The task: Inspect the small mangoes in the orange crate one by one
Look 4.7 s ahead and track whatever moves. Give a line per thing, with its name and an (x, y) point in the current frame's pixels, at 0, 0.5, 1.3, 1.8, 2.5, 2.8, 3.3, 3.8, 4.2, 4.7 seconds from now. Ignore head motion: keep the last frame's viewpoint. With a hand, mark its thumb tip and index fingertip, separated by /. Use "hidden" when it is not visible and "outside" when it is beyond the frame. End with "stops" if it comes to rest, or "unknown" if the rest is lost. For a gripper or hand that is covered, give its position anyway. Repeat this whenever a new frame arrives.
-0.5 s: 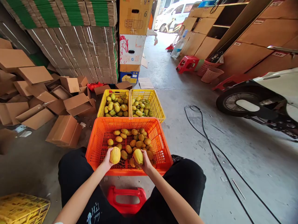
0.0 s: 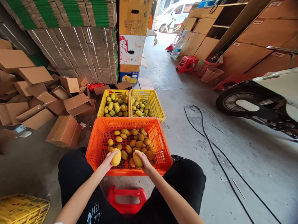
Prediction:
left hand: (118, 150)/(117, 151) (113, 149)/(115, 151) (115, 149)/(116, 152) (117, 149)/(123, 153) (114, 148)/(120, 150) (113, 148)/(120, 150) (115, 148)/(118, 150) (113, 148)/(119, 149) (119, 151)/(119, 152) (116, 150)/(120, 154)

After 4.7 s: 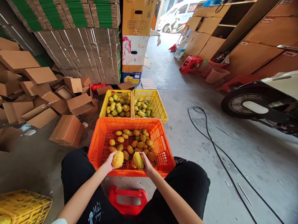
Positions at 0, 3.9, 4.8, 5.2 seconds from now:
yellow mango: (118, 159) (117, 152) (117, 154) (117, 155)
left hand: (117, 150)/(121, 154) (114, 146)/(118, 147) stops
right hand: (137, 150)/(137, 155) (139, 147)/(140, 149) (139, 148)/(139, 151) (138, 150)/(139, 152)

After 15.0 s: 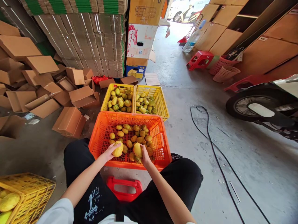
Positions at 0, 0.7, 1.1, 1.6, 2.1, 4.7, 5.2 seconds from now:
left hand: (122, 144)/(119, 144) (116, 141)/(119, 142) (121, 142)/(119, 143) (117, 142)/(118, 143) (116, 141)/(119, 144) (113, 141)/(118, 143) (117, 139)/(118, 142)
right hand: (140, 143)/(138, 146) (136, 144)/(136, 146) (135, 144)/(135, 148) (136, 145)/(134, 148) (133, 145)/(134, 149) (141, 145)/(138, 147) (136, 142)/(137, 146)

